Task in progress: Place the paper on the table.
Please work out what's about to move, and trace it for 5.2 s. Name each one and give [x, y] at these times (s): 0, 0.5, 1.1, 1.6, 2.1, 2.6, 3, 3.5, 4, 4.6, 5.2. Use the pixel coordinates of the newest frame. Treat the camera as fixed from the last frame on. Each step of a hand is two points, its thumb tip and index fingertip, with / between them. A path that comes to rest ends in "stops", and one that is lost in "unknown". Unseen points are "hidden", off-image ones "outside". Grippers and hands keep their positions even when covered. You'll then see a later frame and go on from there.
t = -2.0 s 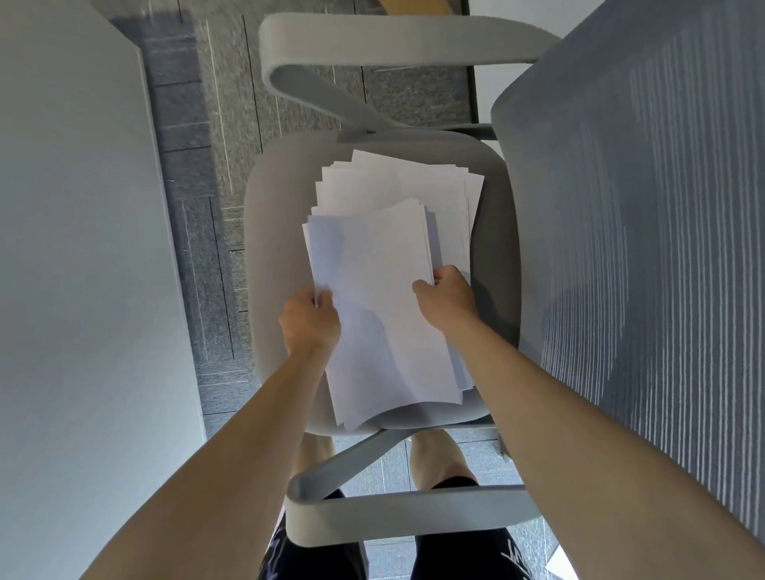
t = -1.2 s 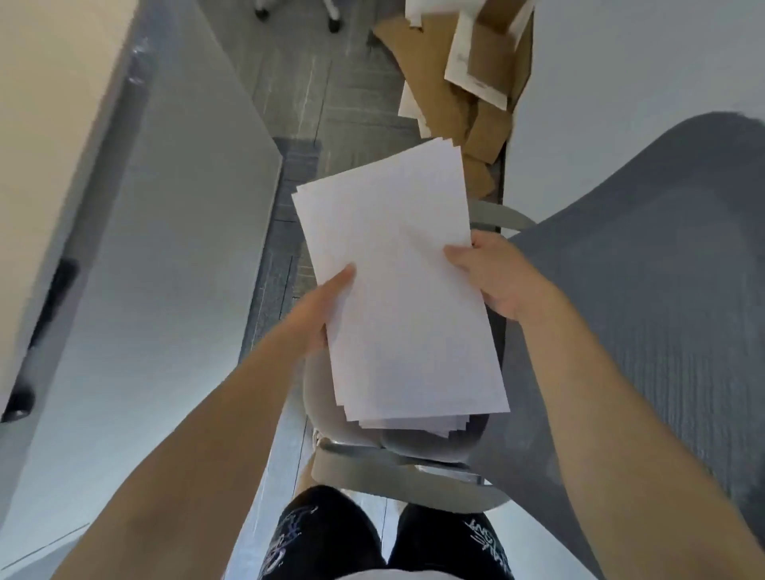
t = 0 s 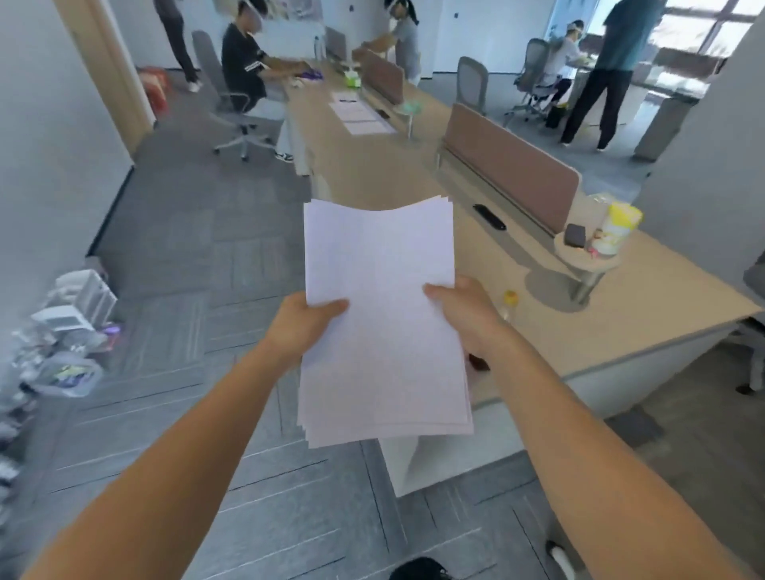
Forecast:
stack of white paper: [382, 318] [273, 228] [247, 146] [270, 115] [296, 100] [337, 91] [351, 101] [356, 104] [355, 103] [366, 98] [376, 136]
left hand: [347, 301]/[344, 299] [251, 219]/[249, 222] [231, 141]/[232, 143] [258, 109]/[258, 109] [288, 93]/[290, 94] [329, 87]/[333, 88] [349, 96]/[353, 97] [355, 100]/[357, 98] [353, 99]/[358, 99] [372, 90]/[372, 93] [383, 122]/[380, 135]
right hand: [423, 291]/[417, 288] [300, 207]/[301, 217] [263, 131]/[260, 133] [283, 105]/[281, 106] [308, 91]/[313, 89] [343, 91]/[346, 93] [356, 100]/[363, 104] [360, 103]/[364, 106] [356, 103]/[362, 105] [374, 94]/[374, 98] [392, 138]/[389, 140]

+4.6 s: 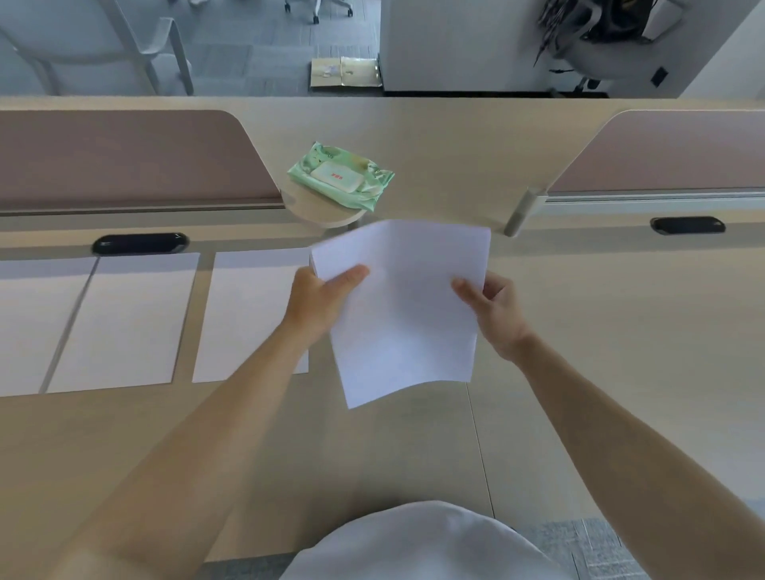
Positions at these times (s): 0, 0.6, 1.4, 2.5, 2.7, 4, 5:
stack of white paper: [404, 309] [393, 329] [382, 307] [404, 292] [398, 284] [387, 309] [388, 304]
left hand: [367, 270]/[359, 277] [355, 283]/[353, 306] [345, 287]/[342, 288] [370, 292]/[364, 284] [368, 272]/[368, 274] [335, 285]/[344, 289] [338, 321]/[336, 319]
right hand: [450, 280]/[443, 284] [429, 285]/[421, 294] [426, 290]/[427, 299] [427, 289]/[429, 281] [426, 279]/[431, 285] [433, 281]/[433, 286] [439, 302]/[437, 317]

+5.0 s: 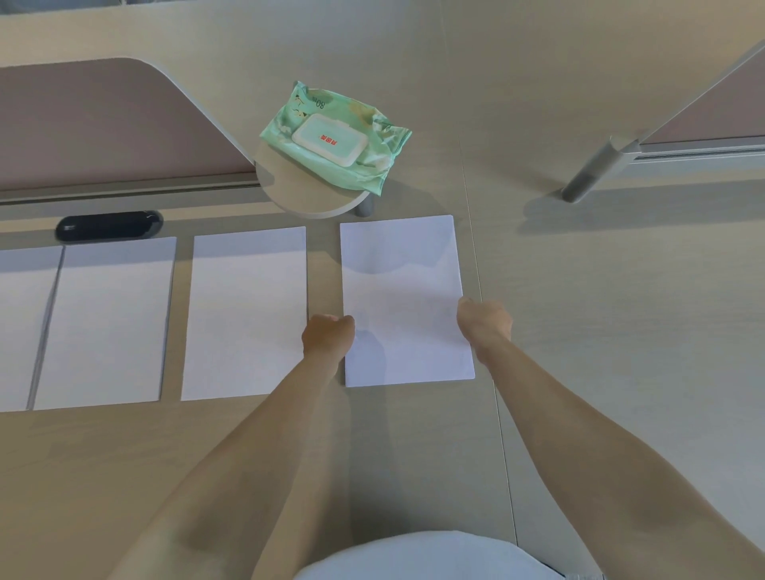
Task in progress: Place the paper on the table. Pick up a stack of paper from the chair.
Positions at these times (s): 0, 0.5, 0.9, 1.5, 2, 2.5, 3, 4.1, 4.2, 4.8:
left hand: [341, 331]/[337, 333] [342, 326]/[329, 335] [401, 376]/[398, 377] outside outside outside outside outside outside outside
right hand: [468, 304]/[465, 322] [472, 315]/[474, 321] [594, 443]/[595, 424] outside outside outside outside outside outside outside

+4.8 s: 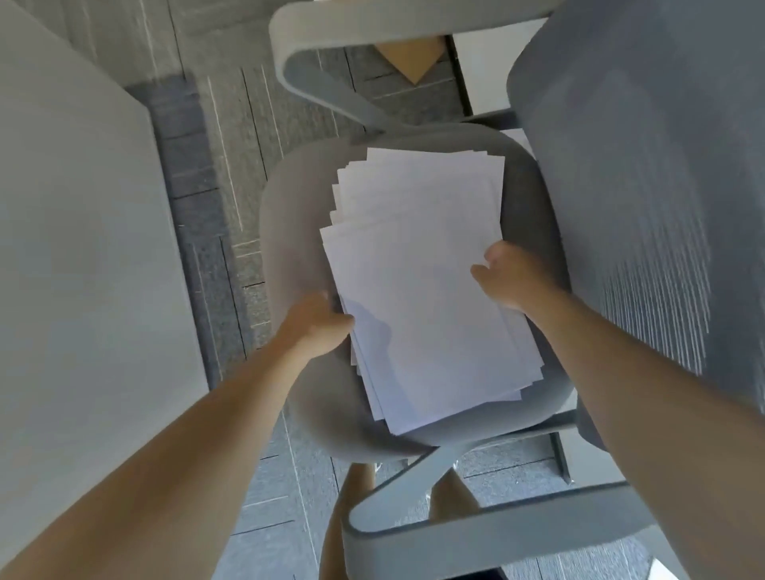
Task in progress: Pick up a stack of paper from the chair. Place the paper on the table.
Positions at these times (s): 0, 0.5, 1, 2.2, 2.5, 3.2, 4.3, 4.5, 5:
stack of white paper: [428, 313] [407, 322] [393, 299] hidden hidden hidden hidden hidden hidden
left hand: [342, 320]/[343, 317] [347, 309]/[341, 333] [301, 257]/[307, 260] unknown
right hand: [478, 264]/[487, 263] [450, 285]/[468, 295] [445, 233]/[433, 238] unknown

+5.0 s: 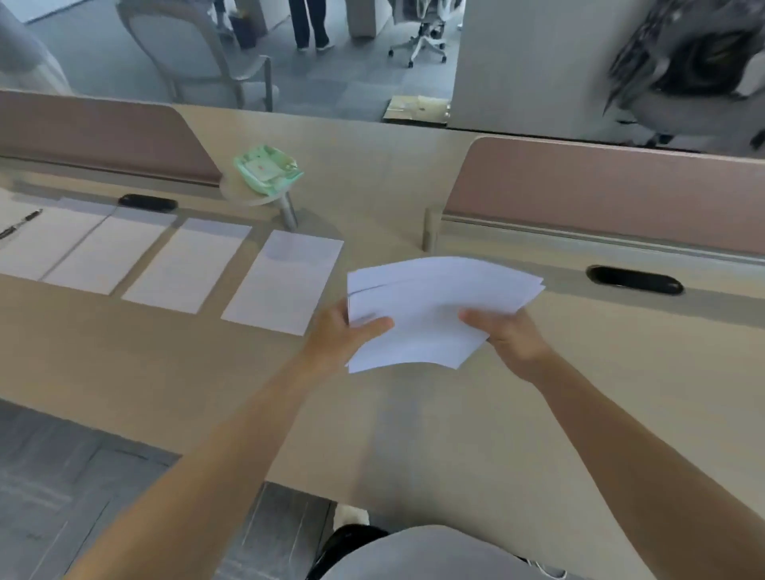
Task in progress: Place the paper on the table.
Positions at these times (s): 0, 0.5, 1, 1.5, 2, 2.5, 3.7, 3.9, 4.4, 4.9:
stack of white paper: [428, 313] [427, 341] [420, 338] [420, 329] [428, 300] [414, 335] [399, 327] stops
left hand: [389, 319]/[384, 307] [374, 312]/[374, 298] [368, 289]/[365, 296] [366, 296]/[365, 288] [373, 226]/[370, 225] [368, 296]/[369, 303] [362, 287]/[356, 280] [362, 288]/[363, 287] [361, 267]/[359, 266] [360, 254]/[358, 252]
right hand: [457, 313]/[457, 295] [441, 340]/[441, 325] [432, 307]/[429, 306] [419, 312]/[420, 310] [447, 260]/[454, 291] [440, 288]/[431, 300] [430, 296]/[440, 301] [431, 296]/[440, 302] [436, 282]/[440, 287] [441, 270]/[440, 271]

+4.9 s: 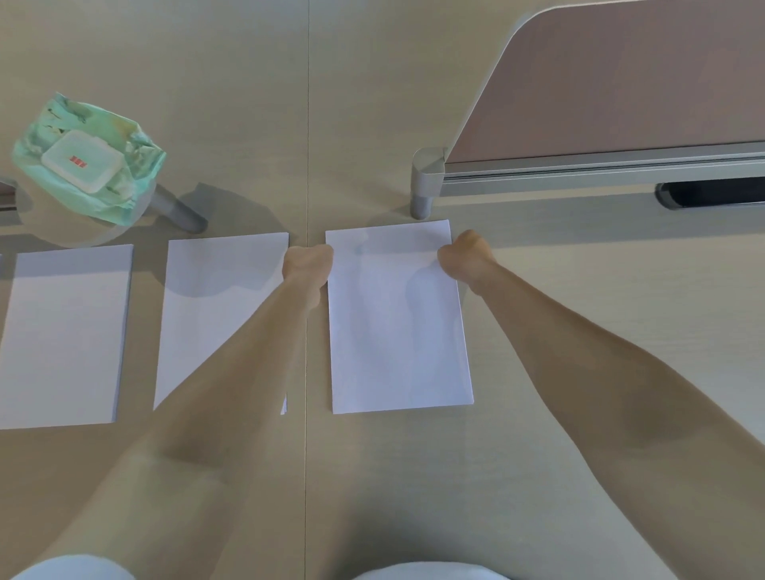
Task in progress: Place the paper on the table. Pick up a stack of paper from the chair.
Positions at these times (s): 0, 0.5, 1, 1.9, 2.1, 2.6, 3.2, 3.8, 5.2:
stack of white paper: [396, 315] [395, 303] [395, 300] [390, 271] [390, 271] [390, 271] hidden hidden hidden
left hand: [325, 265]/[319, 260] [325, 320]/[322, 320] [333, 379]/[329, 374] [513, 432]/[509, 438] [677, 505]/[696, 527] outside outside outside outside
right hand: [454, 256]/[453, 257] [473, 312]/[480, 322] [458, 353]/[463, 366] [748, 521]/[732, 500] outside outside outside outside outside

